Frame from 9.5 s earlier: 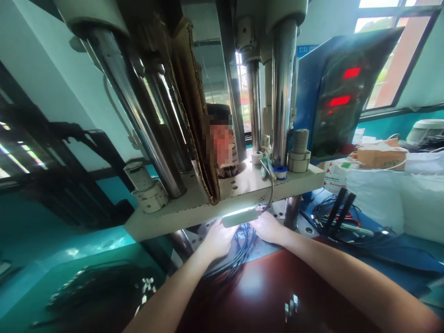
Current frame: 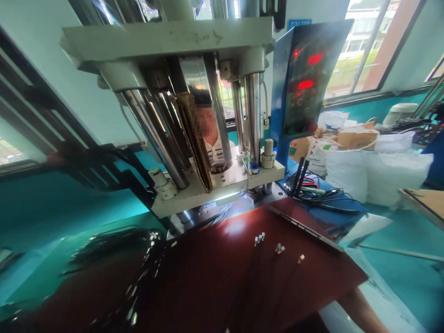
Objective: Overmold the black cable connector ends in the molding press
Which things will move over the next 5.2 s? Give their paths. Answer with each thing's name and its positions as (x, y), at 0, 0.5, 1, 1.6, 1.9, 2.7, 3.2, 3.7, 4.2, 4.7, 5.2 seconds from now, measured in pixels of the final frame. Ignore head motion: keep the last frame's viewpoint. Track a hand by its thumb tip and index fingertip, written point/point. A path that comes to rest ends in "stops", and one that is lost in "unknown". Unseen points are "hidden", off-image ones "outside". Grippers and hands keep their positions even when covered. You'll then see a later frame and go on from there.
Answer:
black cable bundle with connector ends: (258, 270) (258, 270) (258, 270) (254, 252) (255, 255) (268, 258) (263, 251) (264, 256) (277, 267) (278, 265) (276, 261)
long metal fixture bar: (305, 228) (305, 228) (305, 228) (305, 228) (305, 228) (305, 228) (296, 225) (300, 245) (291, 240) (283, 237) (285, 242)

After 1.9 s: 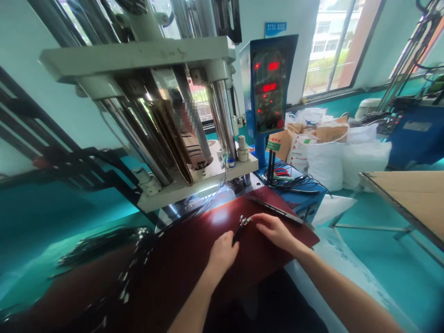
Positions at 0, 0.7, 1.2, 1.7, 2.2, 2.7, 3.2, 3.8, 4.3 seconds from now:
black cable bundle with connector ends: (236, 237) (245, 236) (239, 230) (240, 235) (251, 242) (252, 240) (250, 237) (261, 251) (251, 238)
long metal fixture bar: (275, 209) (275, 209) (268, 207) (270, 222) (260, 218) (255, 216) (257, 220) stops
left hand: (236, 243)/(236, 244) (253, 232)/(252, 236) (249, 223)/(246, 228) (251, 233)/(246, 233) (263, 238)/(259, 244) (266, 239)/(259, 244) (260, 232)/(253, 239) (263, 250)/(267, 252) (262, 233)/(256, 241)
right hand: (257, 224)/(251, 218) (243, 212)/(232, 208) (273, 218)/(266, 204) (276, 236)/(270, 230) (268, 222)/(261, 229) (263, 227)/(256, 230) (265, 227)/(258, 219) stops

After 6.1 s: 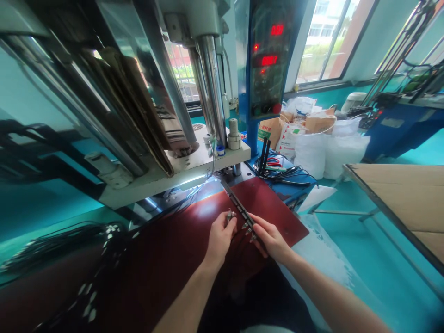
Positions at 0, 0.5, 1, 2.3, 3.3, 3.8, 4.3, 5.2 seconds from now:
black cable bundle with connector ends: (182, 203) (182, 203) (182, 203) (182, 203) (182, 203) (182, 203) (182, 203) (180, 189)
black cable bundle with connector ends: (237, 235) (237, 235) (233, 234) (228, 238) (224, 235) (226, 236) (224, 235) (216, 236)
long metal fixture bar: (244, 216) (244, 217) (245, 217) (241, 221) (242, 221) (241, 222) (238, 222) (235, 228)
left hand: (239, 216)/(235, 219) (243, 220)/(236, 229) (224, 208)/(227, 214) unknown
right hand: (253, 225)/(246, 213) (254, 225)/(245, 214) (254, 223)/(246, 214) (250, 229)/(241, 220) (251, 228)/(242, 221) (250, 229)/(241, 220) (242, 232)/(237, 221) unknown

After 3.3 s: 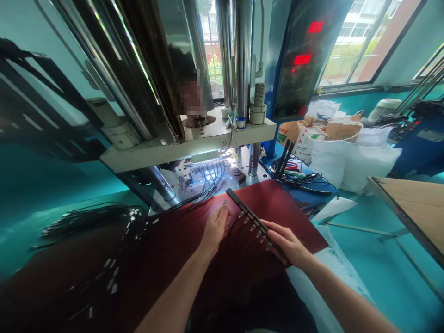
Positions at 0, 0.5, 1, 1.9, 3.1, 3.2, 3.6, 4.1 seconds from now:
black cable bundle with connector ends: (206, 191) (206, 191) (206, 191) (202, 183) (204, 186) (206, 192) (221, 209) (268, 285)
black cable bundle with connector ends: (240, 235) (242, 235) (239, 234) (231, 234) stops
long metal fixture bar: (256, 223) (255, 224) (252, 223) (247, 229) stops
long metal fixture bar: (208, 163) (208, 163) (208, 163) hidden hidden (204, 168) (212, 182) (250, 181)
left hand: (230, 205)/(230, 216) (239, 211)/(235, 221) (239, 210)/(239, 219) (213, 198)/(208, 199) (223, 201)/(222, 197) (220, 192)/(226, 194) (241, 205)/(242, 212) (270, 268)/(268, 278)
right hand: (268, 232)/(257, 223) (267, 232)/(256, 222) (258, 235)/(251, 222) unknown

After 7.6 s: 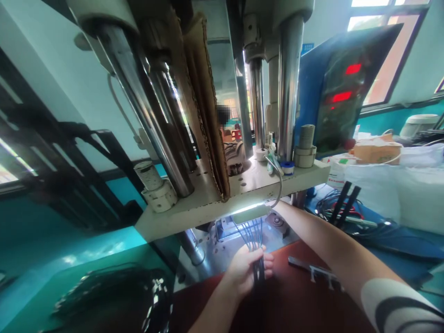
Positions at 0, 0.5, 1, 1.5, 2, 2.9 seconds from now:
black cable bundle with connector ends: (255, 252) (258, 255) (261, 260) (258, 257) stops
left hand: (265, 251)/(263, 249) (264, 249)/(264, 249) (245, 226)/(246, 231) (239, 222)/(241, 219) (224, 220)/(226, 226) (258, 224)/(256, 220)

